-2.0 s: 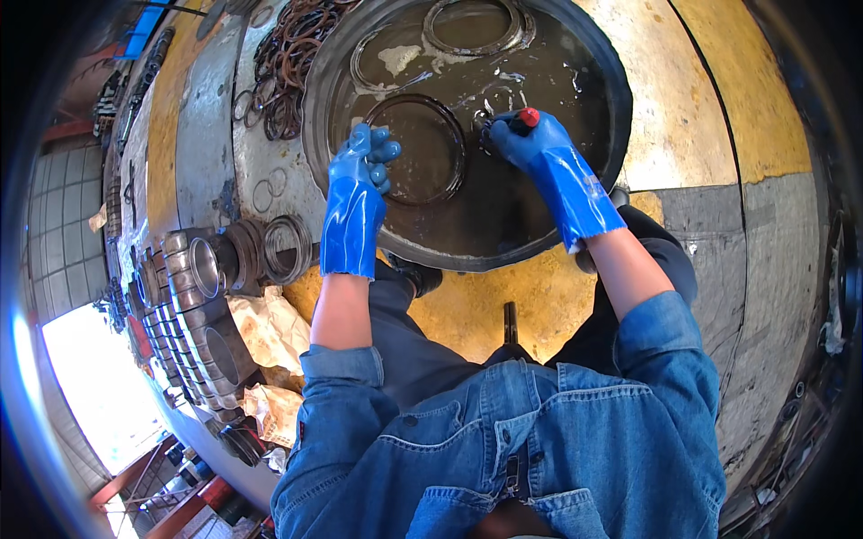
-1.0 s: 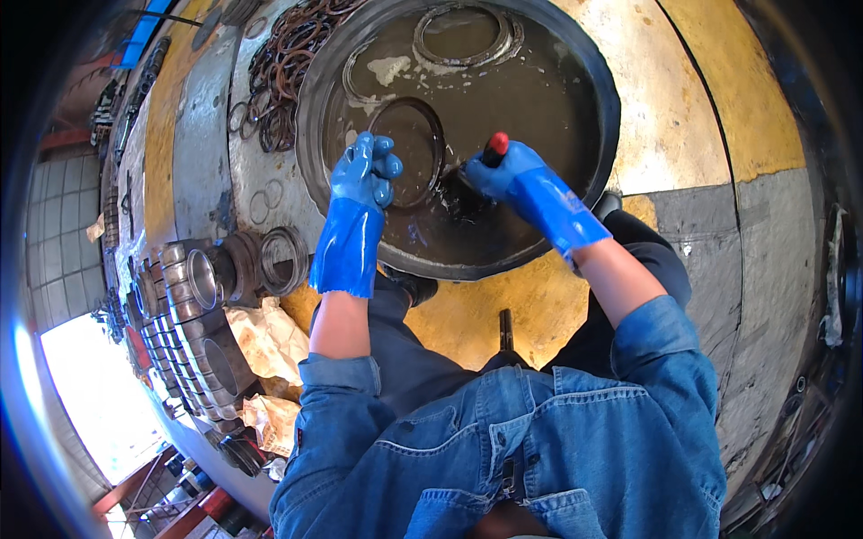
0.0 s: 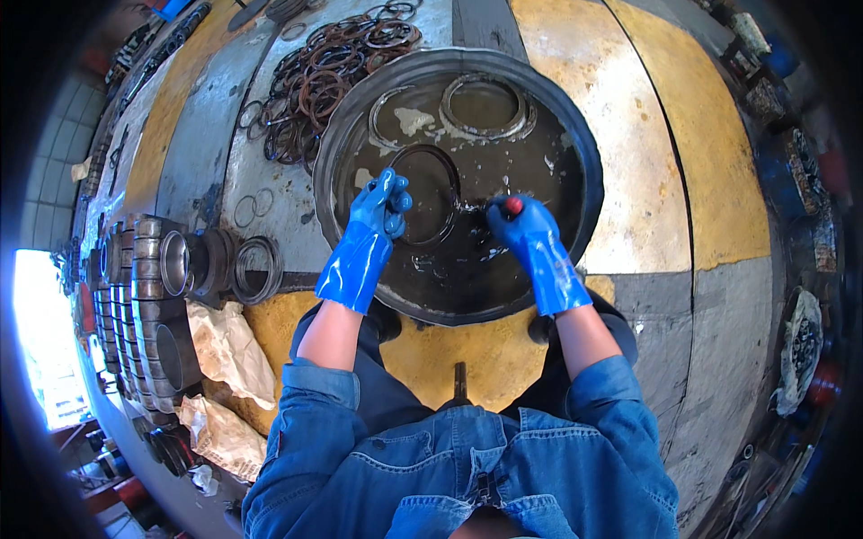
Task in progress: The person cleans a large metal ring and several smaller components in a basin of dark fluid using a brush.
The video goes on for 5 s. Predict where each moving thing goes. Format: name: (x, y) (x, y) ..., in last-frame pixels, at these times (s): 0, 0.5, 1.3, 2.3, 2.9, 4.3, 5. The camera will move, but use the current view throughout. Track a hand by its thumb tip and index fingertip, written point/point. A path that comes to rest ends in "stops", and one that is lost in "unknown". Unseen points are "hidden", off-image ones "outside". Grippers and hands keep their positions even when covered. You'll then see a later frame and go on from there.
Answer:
paint brush with red-tipped black handle: (499, 216) (492, 210) (505, 208) (528, 184) (516, 199) (485, 205) (463, 231)
large dark metal ring: (422, 195) (432, 189) (442, 188) (432, 200) (436, 214) (433, 201) (447, 203)
left hand: (385, 172)/(400, 182) (395, 175)/(410, 187) (420, 190)/(399, 163) (417, 199)/(420, 183) (418, 191)/(420, 189) (412, 186)/(416, 178) (426, 193)/(431, 186)
right hand: (494, 213)/(495, 211) (474, 216)/(476, 216) (490, 210)/(498, 206) (519, 169)/(511, 173) (496, 192)/(493, 191) (473, 205)/(476, 202) (452, 232)/(458, 228)

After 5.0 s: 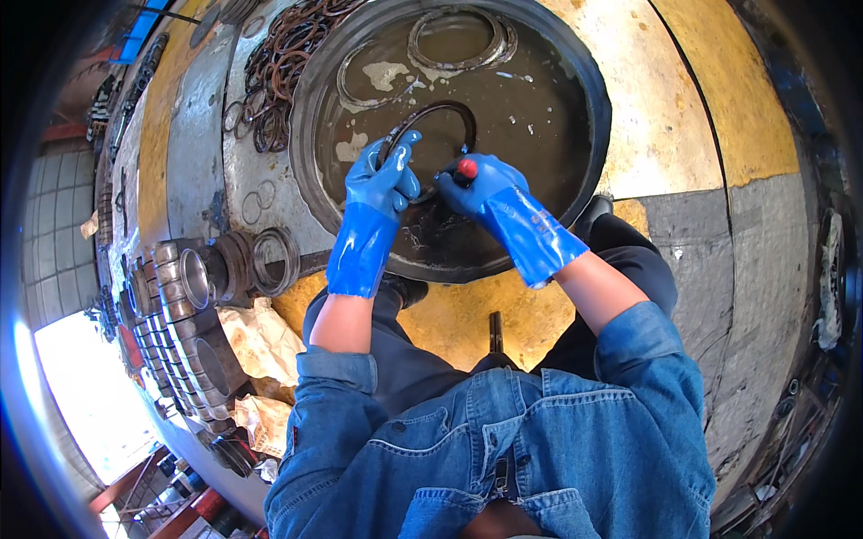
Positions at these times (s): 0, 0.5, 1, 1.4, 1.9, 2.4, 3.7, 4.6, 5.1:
paint brush with red-tipped black handle: (456, 178) (458, 169) (475, 139) (489, 119) (479, 178) (491, 133) (561, 87) (543, 120) (499, 160)
large dark metal ring: (429, 152) (393, 142) (415, 161) (415, 160) (386, 140) (415, 135) (285, 9) hidden hidden
large dark metal ring: (454, 39) (454, 39) (454, 39) (454, 39) (454, 39) (454, 39) (454, 39) (452, 42) (395, 112)
left hand: (402, 147)/(408, 138) (362, 137)/(367, 128) (379, 146)/(397, 140) (353, 133)/(394, 137) (330, 136)/(368, 126) (425, 166)/(433, 164) (331, 30)/(325, 1) (437, 74)/(430, 69) (362, 123)/(367, 119)
right hand: (444, 182)/(451, 176) (437, 170)/(438, 181) (467, 136)/(466, 120) (467, 116)/(464, 117) (461, 183)/(464, 194) (470, 136)/(461, 128) (539, 75)/(538, 68) (519, 109)/(518, 107) (492, 152)/(499, 155)

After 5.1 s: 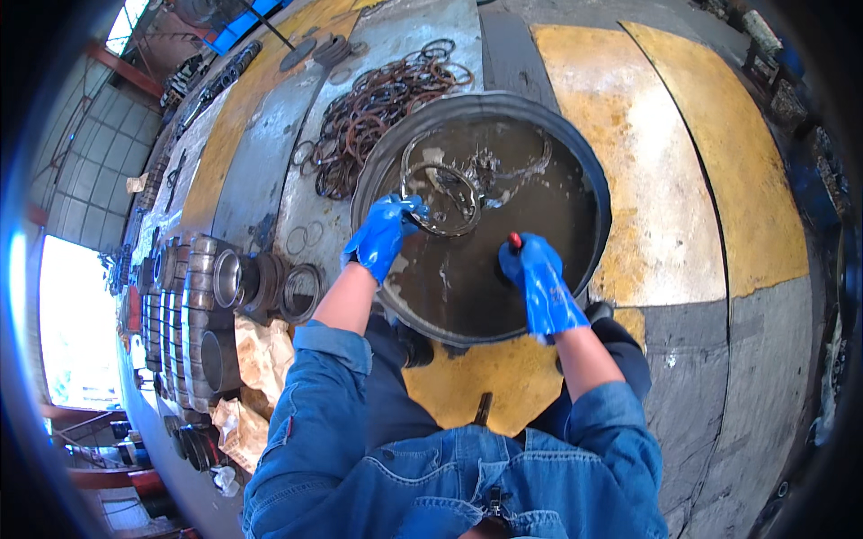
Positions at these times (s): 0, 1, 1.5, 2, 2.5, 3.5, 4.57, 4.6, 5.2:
paint brush with red-tipped black handle: (514, 256) (507, 221) (521, 236) (452, 262) (506, 271) (500, 262) (507, 241) (507, 238) (478, 266)
large dark metal ring: (440, 199) (462, 252) (460, 251) (453, 252) (452, 254) (456, 253) (437, 246) (437, 248) (456, 240)
left hand: (412, 202)/(417, 199) (439, 247)/(436, 252) (439, 245)/(437, 249) (426, 227)/(431, 243) (430, 233)/(432, 240) (434, 224)/(436, 237) (422, 219)/(425, 228) (423, 219)/(425, 228) (446, 230)/(446, 245)
right hand: (510, 248)/(515, 252) (485, 218)/(485, 218) (513, 229)/(519, 242) (440, 262)/(433, 251) (499, 272)/(503, 264) (490, 261)/(495, 267) (501, 234)/(501, 235) (496, 235)/(498, 233) (467, 260)/(472, 268)

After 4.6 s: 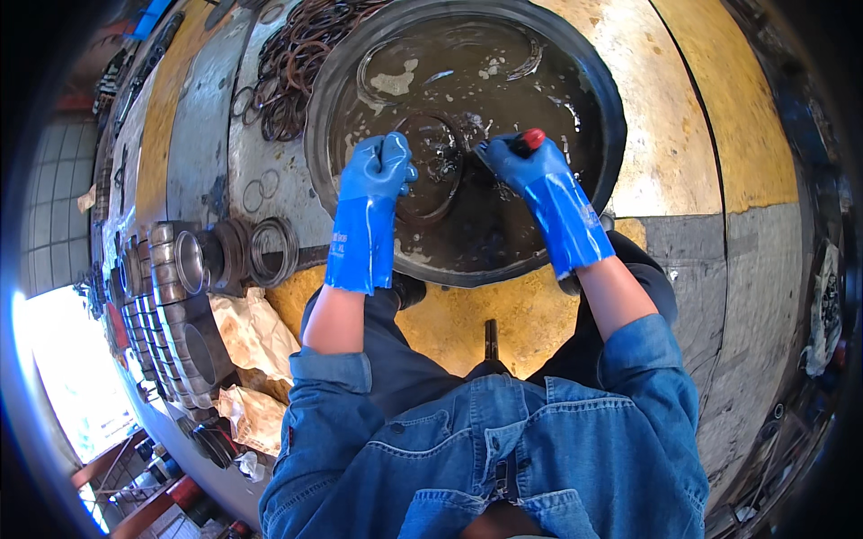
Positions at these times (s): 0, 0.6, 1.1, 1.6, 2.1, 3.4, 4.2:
paint brush with red-tipped black handle: (507, 148) (474, 183) (477, 167) (476, 182) (482, 192) (464, 215) (474, 219)
large dark metal ring: (423, 168) (447, 156) (451, 158) (454, 161) (450, 175) (469, 210) (471, 210)
left hand: (400, 135)/(403, 146) (432, 145)/(432, 163) (430, 143)/(429, 155) (432, 148)/(429, 155) (439, 148)/(430, 158) (473, 180)/(459, 192) (464, 190)/(453, 198)
right hand: (494, 145)/(493, 143) (462, 178)/(466, 186) (481, 163)/(484, 153) (468, 186)/(478, 180) (470, 188)/(469, 191) (475, 235)/(474, 221) (485, 236)/(483, 224)

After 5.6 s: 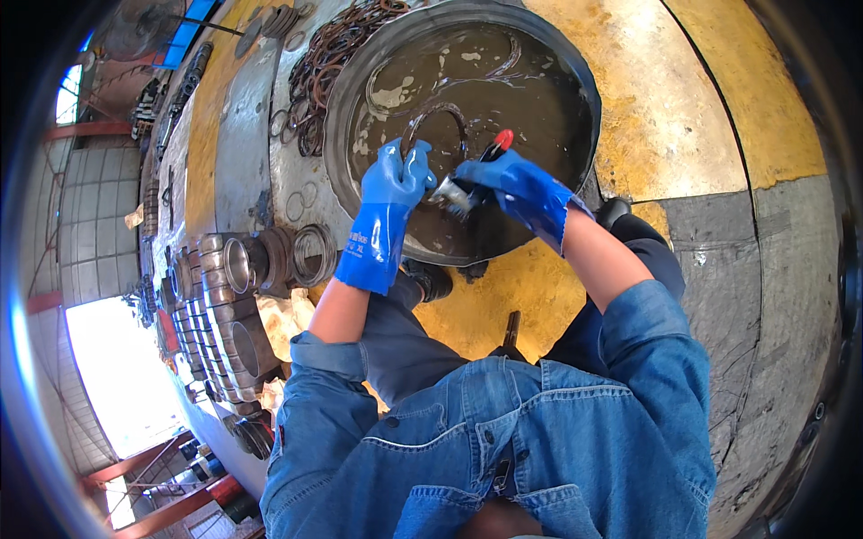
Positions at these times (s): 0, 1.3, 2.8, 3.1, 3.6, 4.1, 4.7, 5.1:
paint brush with red-tipped black handle: (475, 175) (492, 134) (511, 103) (511, 127) (504, 127) (493, 134) (482, 161) (508, 149)
large dark metal ring: (436, 151) (440, 172) (425, 146) (409, 146) (436, 166) (432, 164) (419, 153) (432, 161)
left hand: (422, 153)/(418, 148) (411, 173)/(428, 148) (389, 147)/(395, 137) (366, 153)/(375, 142) (399, 152)/(410, 148) (403, 149)/(412, 145) (387, 147)/(397, 138) (391, 147)/(410, 144)
right hand: (467, 170)/(464, 181) (480, 130)/(487, 141) (501, 84)/(495, 98) (503, 105)/(500, 115) (481, 126)/(484, 126) (482, 130)/(489, 135) (466, 164)/(475, 177) (489, 142)/(496, 150)

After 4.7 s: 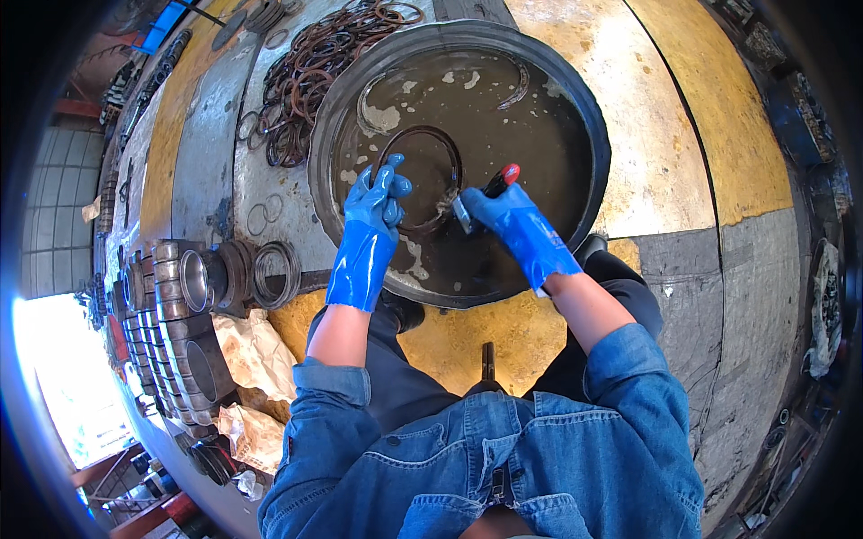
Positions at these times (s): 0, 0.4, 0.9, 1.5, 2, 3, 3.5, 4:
paint brush with red-tipped black handle: (483, 195) (511, 185) (440, 189) (448, 238) (484, 191) (500, 168) (481, 194) (474, 201)
large dark metal ring: (418, 179) (427, 188) (422, 204) (442, 206) (400, 173) (412, 186) (418, 175) (417, 174)
left hand: (386, 169)/(394, 160) (386, 169)/(404, 167) (384, 195)/(399, 193) (404, 176)/(426, 187) (352, 161)/(379, 160) (367, 164)/(390, 171) (371, 163)/(399, 170) (376, 159)/(403, 166)
right hand: (468, 197)/(473, 210) (494, 177)/(496, 184) (427, 182)/(422, 190) (442, 253)/(450, 250) (479, 188)/(489, 189) (480, 167)/(480, 165) (466, 201)/(471, 207) (456, 199)/(456, 204)

